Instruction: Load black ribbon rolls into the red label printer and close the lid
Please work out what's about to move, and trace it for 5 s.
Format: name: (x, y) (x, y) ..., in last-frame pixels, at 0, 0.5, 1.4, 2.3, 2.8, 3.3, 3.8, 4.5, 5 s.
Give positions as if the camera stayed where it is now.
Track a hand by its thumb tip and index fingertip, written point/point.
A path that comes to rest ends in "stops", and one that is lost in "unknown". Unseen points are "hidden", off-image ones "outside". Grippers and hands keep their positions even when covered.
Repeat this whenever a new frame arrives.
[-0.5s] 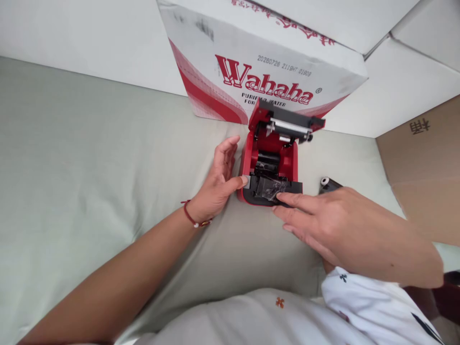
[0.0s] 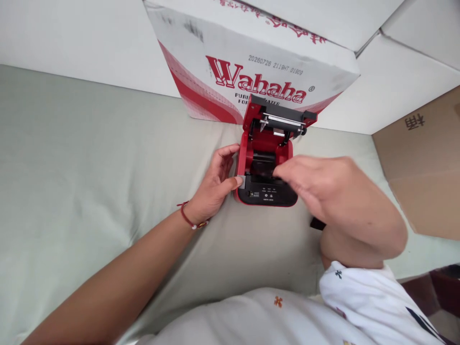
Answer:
black ribbon roll with white core: (264, 163) (321, 163) (309, 168) stops
black ribbon roll with white core: (317, 223) (317, 223) (343, 221) (261, 165) (259, 171) (259, 171) (259, 171) (259, 171) (304, 187)
left hand: (245, 180)/(239, 149) (244, 178)/(239, 150) (245, 178)/(240, 150) (247, 178)/(242, 151) (246, 178)/(243, 152) (241, 180)/(252, 165) (243, 179)/(251, 167) (247, 179)/(237, 138) (242, 170)/(240, 148)
right hand: (291, 178)/(271, 177) (372, 132)/(350, 124) (344, 217)/(333, 210) (269, 155)/(261, 144) (300, 138)/(286, 124) (286, 179)/(273, 169) (286, 191)/(274, 187) (283, 187)/(270, 178) unknown

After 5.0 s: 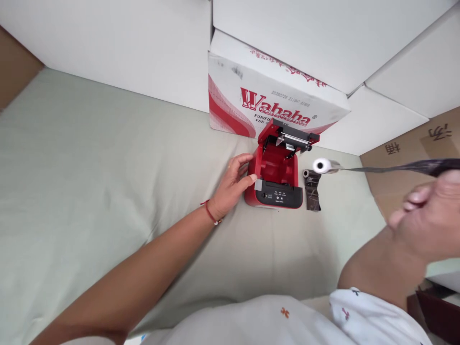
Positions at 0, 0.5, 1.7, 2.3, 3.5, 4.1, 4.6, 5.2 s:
black ribbon roll with white core: (312, 178) (312, 178) (299, 187) (274, 172) stops
black ribbon roll with white core: (307, 190) (342, 206) stops
left hand: (255, 176)/(253, 158) (255, 175)/(250, 159) (257, 174)/(253, 162) (257, 174)/(254, 161) (268, 213)/(280, 210) (265, 201)/(273, 191) (261, 184)/(249, 147) (260, 186)/(255, 158)

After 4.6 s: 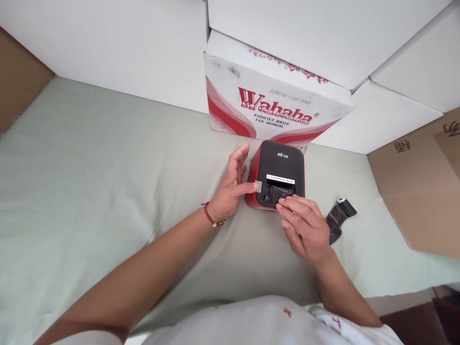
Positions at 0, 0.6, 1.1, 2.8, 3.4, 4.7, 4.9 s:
black ribbon roll with white core: (271, 175) (271, 175) (275, 172) (303, 228) stops
black ribbon roll with white core: (345, 208) (345, 208) hidden hidden (288, 169) (273, 170) (273, 170)
left hand: (261, 185)/(249, 148) (260, 187)/(256, 159) (260, 185)/(256, 159) (260, 181)/(256, 160) (261, 181)/(256, 160) (256, 183)/(255, 169) (265, 201)/(272, 187)
right hand: (284, 220)/(273, 205) (291, 180)/(281, 179) (281, 174)/(276, 169) unknown

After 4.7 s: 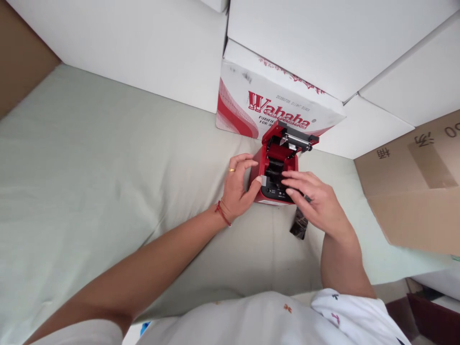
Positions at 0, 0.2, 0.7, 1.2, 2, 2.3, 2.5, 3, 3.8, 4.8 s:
black ribbon roll with white core: (301, 218) (301, 218) (301, 218) (301, 218) (301, 218) (301, 218) (301, 218) (301, 218) (301, 218) (306, 202)
black ribbon roll with white core: (275, 168) (275, 168) (275, 168) hidden hidden hidden hidden hidden (277, 166) (324, 233)
left hand: (260, 178)/(259, 165) (268, 194)/(275, 182) (273, 203)/(283, 201) (274, 202)/(282, 201) (265, 190)/(276, 165) (262, 178)/(275, 164) (262, 178)/(274, 165) (265, 176)/(253, 140) (263, 180)/(261, 153) (262, 179)/(260, 154)
right hand: (288, 189)/(278, 184) (286, 207)/(275, 193) (315, 164)/(310, 148) (300, 169)/(291, 157) (281, 187)/(281, 171) (280, 187)/(281, 172) (283, 188)/(280, 177) (281, 212)/(273, 201) (278, 171)/(274, 168) (315, 198)/(311, 193)

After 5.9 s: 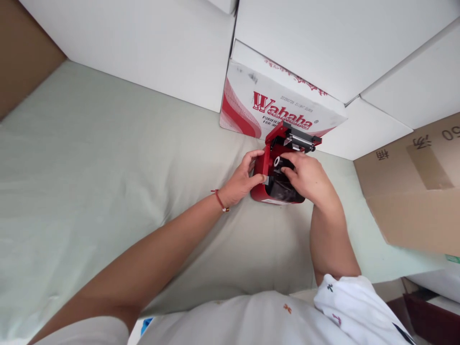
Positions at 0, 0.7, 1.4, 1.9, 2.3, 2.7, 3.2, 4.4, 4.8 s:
black ribbon roll with white core: (283, 163) (281, 163) (281, 163) (279, 161) (279, 163) (280, 160) (280, 173) stops
left hand: (266, 179)/(264, 154) (265, 177)/(263, 156) (265, 177)/(263, 157) (264, 177)/(264, 158) (264, 177)/(264, 158) (265, 177)/(264, 158) (265, 176)/(264, 159) (279, 204)/(295, 204) (278, 204)/(293, 203)
right hand: (285, 167)/(276, 158) (290, 184)/(281, 177) (290, 166)/(283, 170) (286, 165)/(277, 153) (288, 162)/(280, 159) (286, 164)/(282, 154) (287, 173)/(279, 168) (312, 148)/(299, 141) (293, 184)/(284, 175)

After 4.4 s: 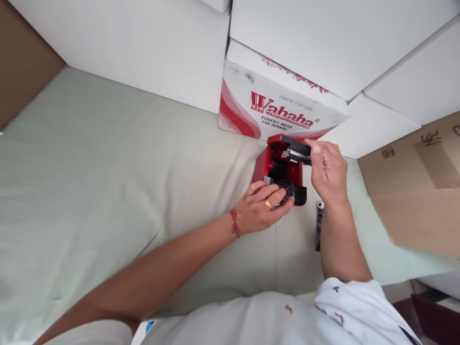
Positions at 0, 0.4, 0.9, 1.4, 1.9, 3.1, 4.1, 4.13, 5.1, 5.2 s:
black ribbon roll with white core: (278, 172) (278, 172) (278, 172) (278, 172) (278, 172) (282, 174) (282, 174) (282, 174) (295, 163) (332, 167)
left hand: (280, 206)/(296, 206) (278, 206)/(294, 205) (272, 196)/(283, 184) (264, 181)/(257, 147) (265, 182)/(262, 155) (265, 182)/(264, 158) stops
right hand: (312, 149)/(299, 142) (293, 185)/(284, 177) (292, 184)/(283, 180) (286, 213)/(277, 202) (301, 187)/(292, 184) (288, 175)/(281, 167) (287, 168)/(284, 165) (286, 168)/(283, 164) (301, 173)/(297, 163) (333, 177)/(325, 166)

